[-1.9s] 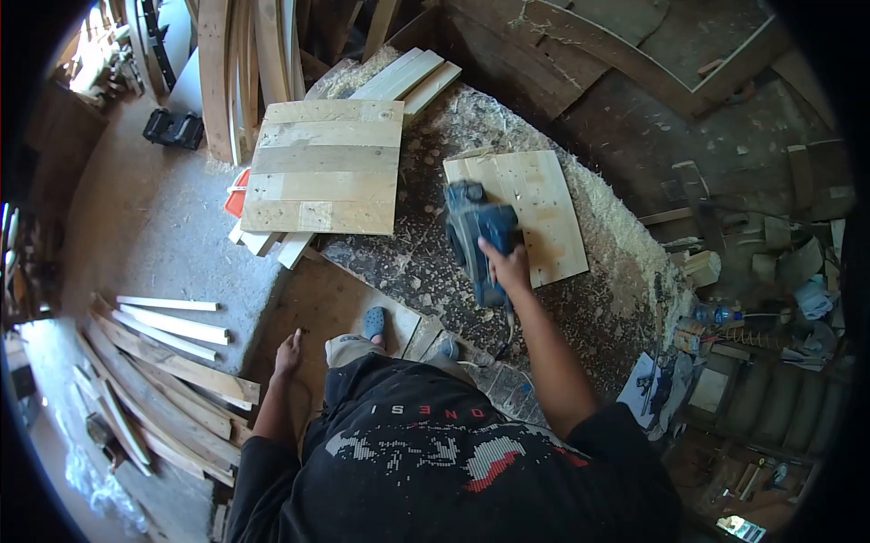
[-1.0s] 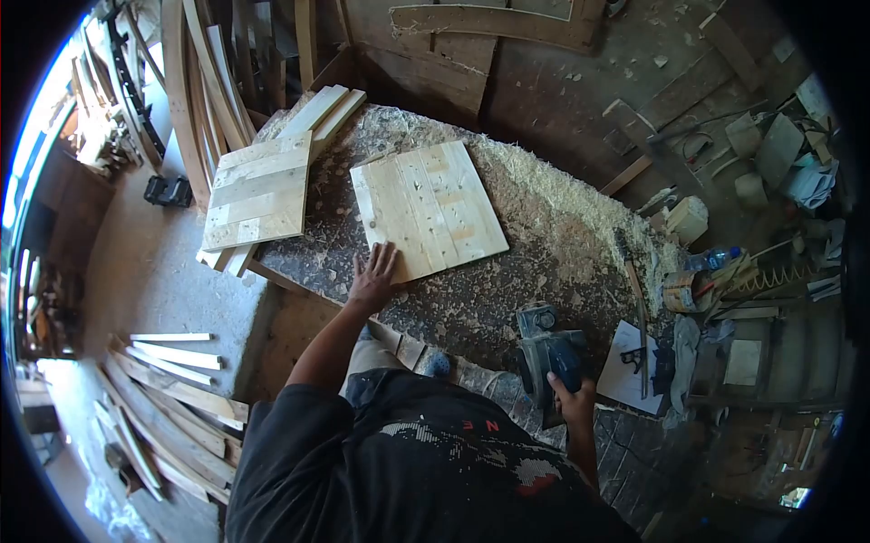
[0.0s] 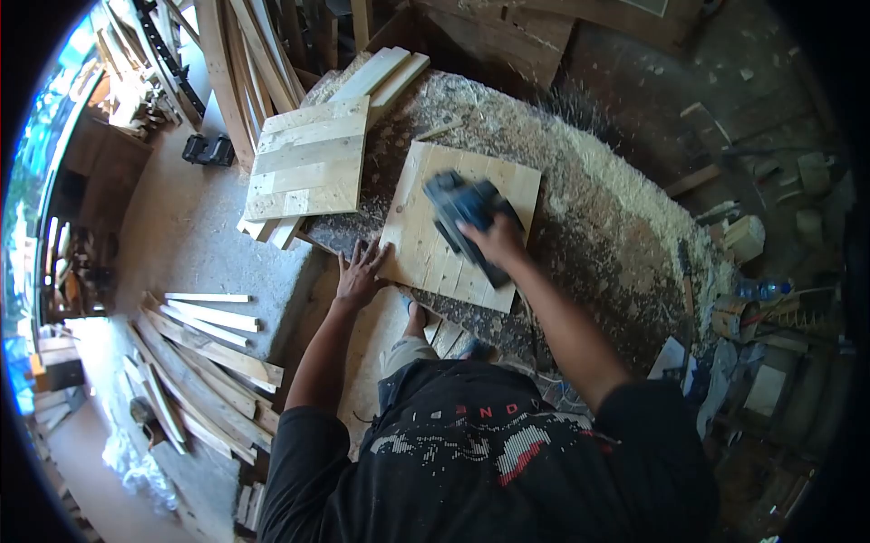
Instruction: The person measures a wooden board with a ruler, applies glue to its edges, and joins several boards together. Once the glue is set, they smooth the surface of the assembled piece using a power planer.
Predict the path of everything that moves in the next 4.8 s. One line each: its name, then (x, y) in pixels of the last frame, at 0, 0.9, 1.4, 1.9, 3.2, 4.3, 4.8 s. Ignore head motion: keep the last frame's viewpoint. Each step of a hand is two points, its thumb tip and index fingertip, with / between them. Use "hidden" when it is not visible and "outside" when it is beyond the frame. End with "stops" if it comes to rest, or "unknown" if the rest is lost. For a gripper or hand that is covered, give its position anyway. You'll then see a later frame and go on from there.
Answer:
blue electric power planer: (472, 221) (445, 232) (462, 289) (482, 322) (515, 290) (488, 210) (510, 315)
left hand: (389, 284)/(387, 243) (391, 286)/(373, 240) (377, 282)/(356, 244) (372, 274)/(357, 242) stops
right hand: (461, 227)/(478, 226) (434, 241)/(451, 245) (466, 306)/(480, 305) (491, 345)/(499, 335) (523, 311)/(528, 300) (490, 209)/(498, 212) (520, 346)/(521, 347)

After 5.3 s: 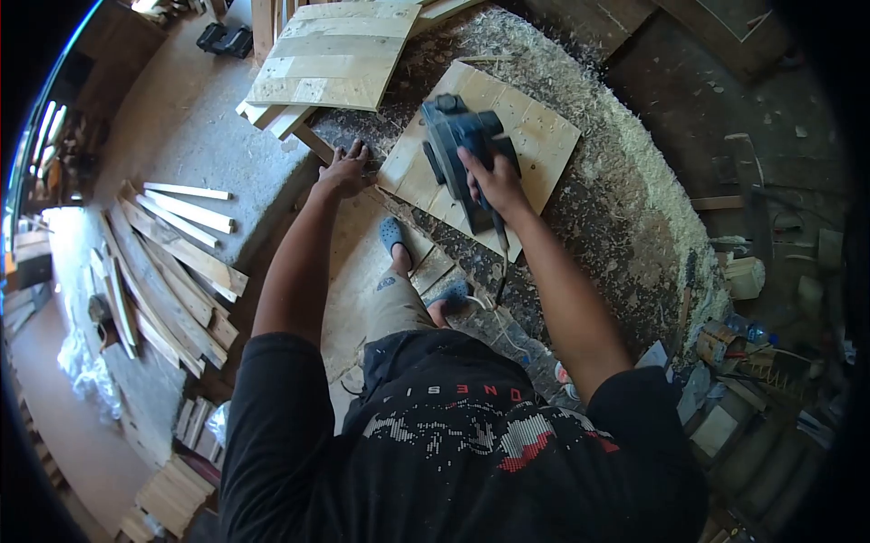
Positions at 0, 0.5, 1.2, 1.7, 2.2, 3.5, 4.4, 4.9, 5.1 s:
blue electric power planer: (465, 152) (456, 197) (438, 195) (466, 251) (491, 225) (505, 102) (548, 113) (535, 86) (525, 80)
right hand: (462, 155)/(468, 168) (463, 206)/(468, 217) (444, 201)/(453, 215) (477, 279)/(483, 283) (500, 245)/(503, 246) (507, 90)/(512, 119) (557, 105)/(560, 128) (542, 78)/(550, 101) (522, 72)/(534, 94)

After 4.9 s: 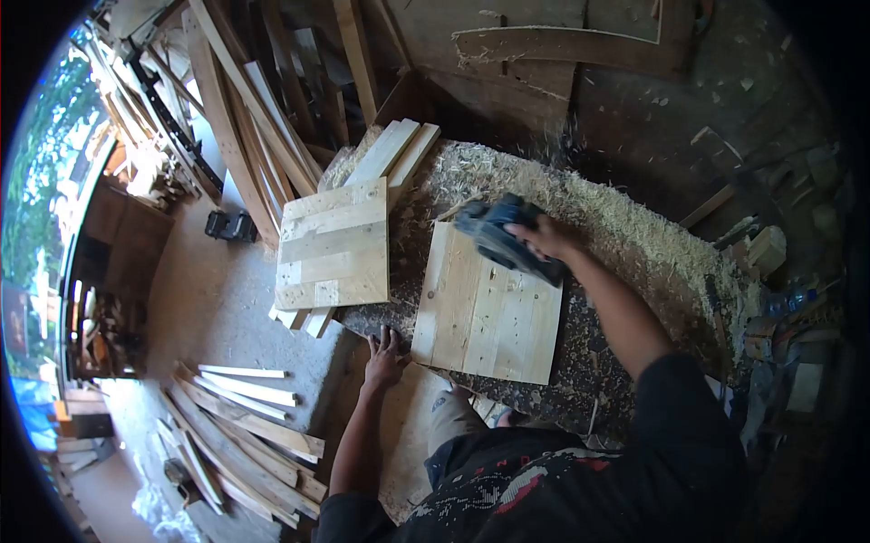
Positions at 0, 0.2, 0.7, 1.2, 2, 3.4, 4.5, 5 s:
blue electric power planer: (506, 236) (495, 235) (649, 366) (668, 406) (558, 376) (549, 394) (499, 272) (494, 312)
square pale wooden panel: (489, 304) (489, 304) (514, 310) (504, 300) (504, 296) (500, 294) (491, 298) (493, 292)
left hand: (409, 360)/(391, 331) (412, 353)/(394, 328) (481, 301)/(459, 285) (512, 240)/(494, 204) (470, 297)/(457, 272) (470, 295)/(455, 272) (464, 297)/(454, 273) (460, 296)/(452, 273)
right hand: (508, 229)/(524, 240) (489, 232)/(509, 241) (666, 375)/(667, 384) (682, 424)/(673, 433) (555, 411)/(563, 400) (536, 429)/(545, 423) (495, 270)/(500, 283) (487, 325)/(495, 336)

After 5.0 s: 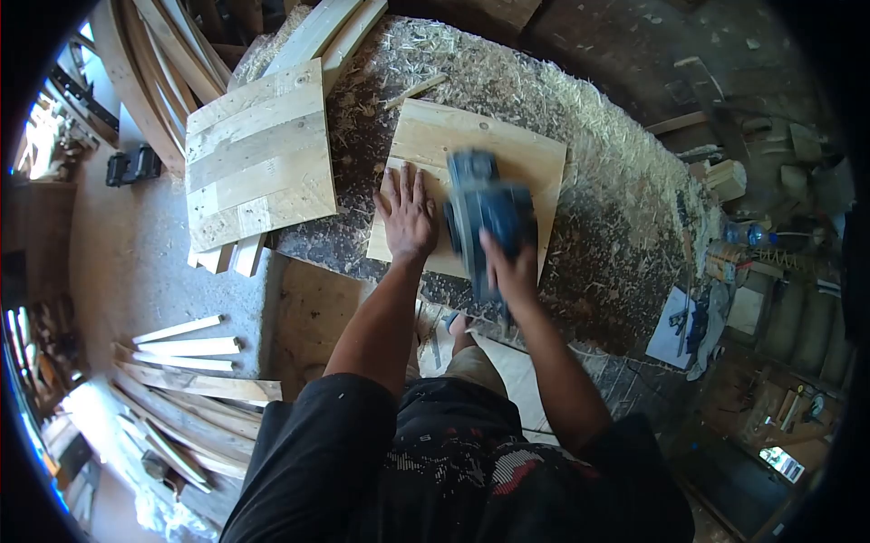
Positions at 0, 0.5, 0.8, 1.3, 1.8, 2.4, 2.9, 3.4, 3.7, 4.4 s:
blue electric power planer: (487, 219) (532, 301) (530, 202) (555, 298) (556, 204) (564, 160) (502, 240) (472, 302) (441, 172) (414, 140)
right hand: (482, 236)/(487, 248) (531, 338)/(535, 347) (533, 212)/(535, 231) (557, 323)/(557, 330) (563, 209)/(561, 232) (569, 159)/(568, 183) (496, 264)/(502, 271) (464, 326)/(472, 335) (432, 168)/(446, 190) (409, 135)/(423, 157)

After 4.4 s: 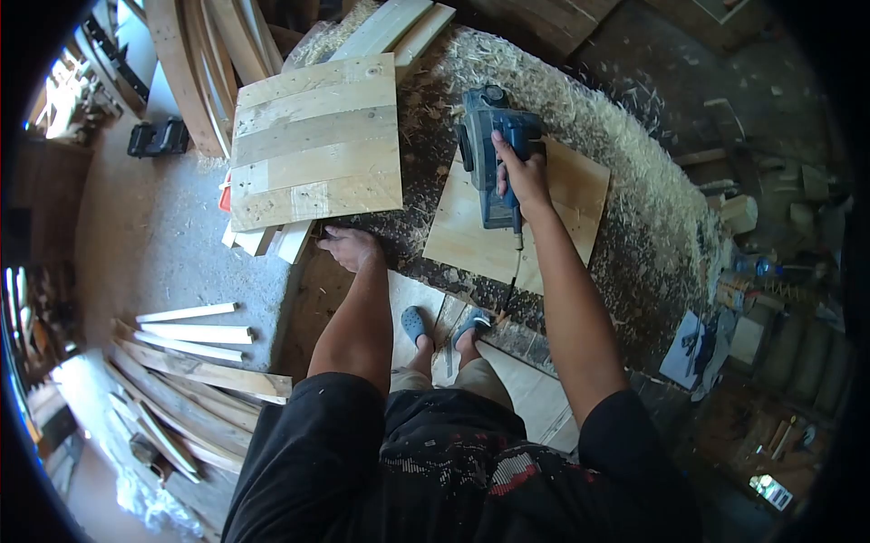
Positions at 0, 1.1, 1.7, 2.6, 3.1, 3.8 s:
blue electric power planer: (496, 148) (551, 274) (583, 294) (604, 261) (602, 297) (574, 300)
right hand: (494, 143)/(501, 166) (555, 301)/(557, 307) (588, 320)/(586, 326) (604, 281)/(603, 282) (596, 321)/(597, 323) (567, 326)/(568, 329)

